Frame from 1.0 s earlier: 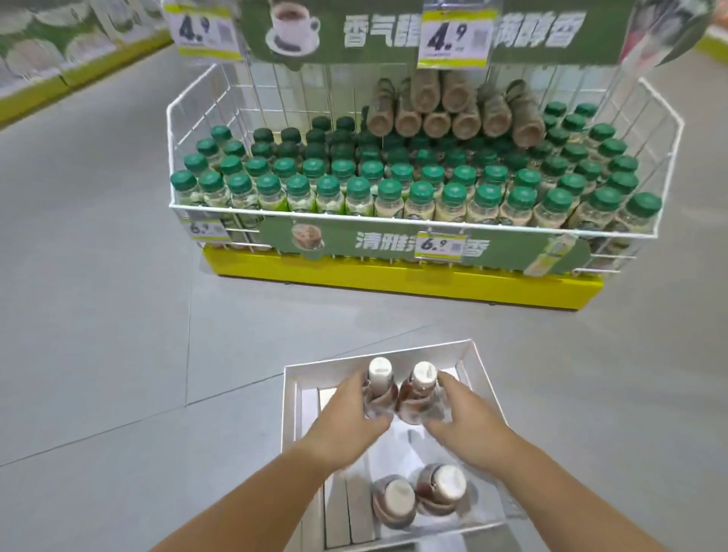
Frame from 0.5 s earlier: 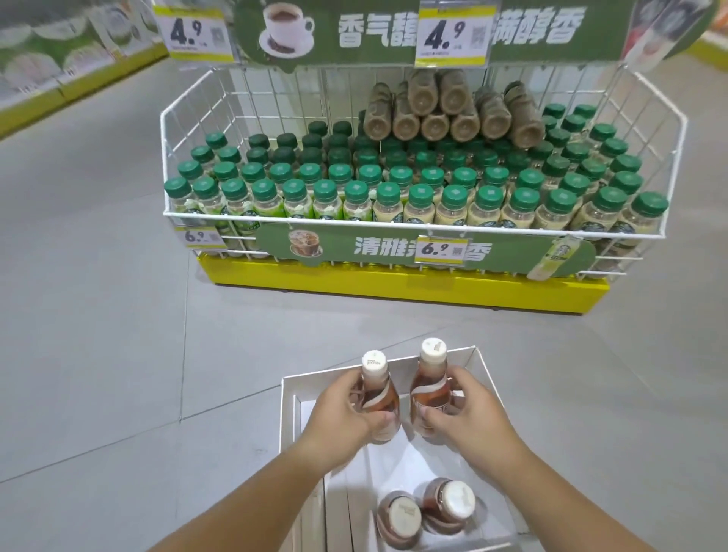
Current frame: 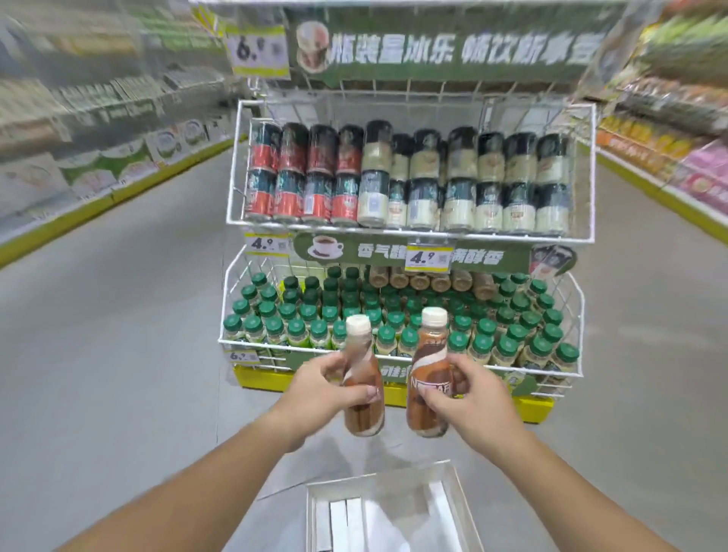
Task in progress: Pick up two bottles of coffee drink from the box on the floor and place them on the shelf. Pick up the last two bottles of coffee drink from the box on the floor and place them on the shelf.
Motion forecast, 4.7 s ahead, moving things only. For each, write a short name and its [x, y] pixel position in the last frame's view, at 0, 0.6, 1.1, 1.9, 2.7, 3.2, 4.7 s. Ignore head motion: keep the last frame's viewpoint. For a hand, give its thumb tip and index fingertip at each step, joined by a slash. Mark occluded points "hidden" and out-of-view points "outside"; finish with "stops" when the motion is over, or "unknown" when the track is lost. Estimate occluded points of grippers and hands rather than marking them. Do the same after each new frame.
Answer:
brown Nescafe coffee bottle: [362, 378] outside hidden outside outside outside outside
brown Nescafe coffee bottle: [430, 373] outside hidden outside outside outside outside
left hand: [379, 398]/[371, 365] outside unknown

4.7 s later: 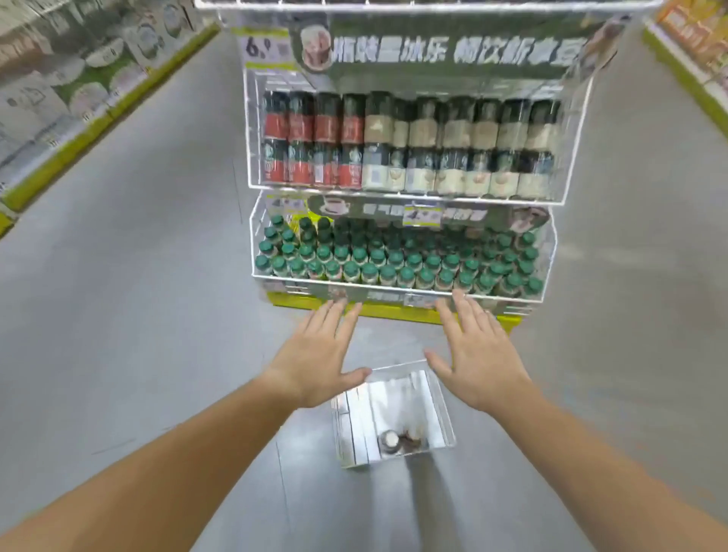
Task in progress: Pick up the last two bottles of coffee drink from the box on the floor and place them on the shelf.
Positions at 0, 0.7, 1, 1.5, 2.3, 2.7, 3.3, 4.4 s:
brown Nescafe coffee bottle: [390, 443] [388, 443] [390, 438] [382, 412] outside hidden hidden hidden
brown Nescafe coffee bottle: [413, 440] [411, 435] [411, 429] [406, 412] outside hidden hidden hidden
left hand: [371, 365]/[354, 301] [386, 456]/[390, 424] [395, 451]/[395, 436] [387, 409]/[389, 398] [324, 3]/[334, 6] unknown
right hand: [426, 347]/[440, 297] [422, 443]/[406, 423] [408, 445]/[405, 427] [405, 415]/[402, 403] [464, 51]/[454, 30] unknown

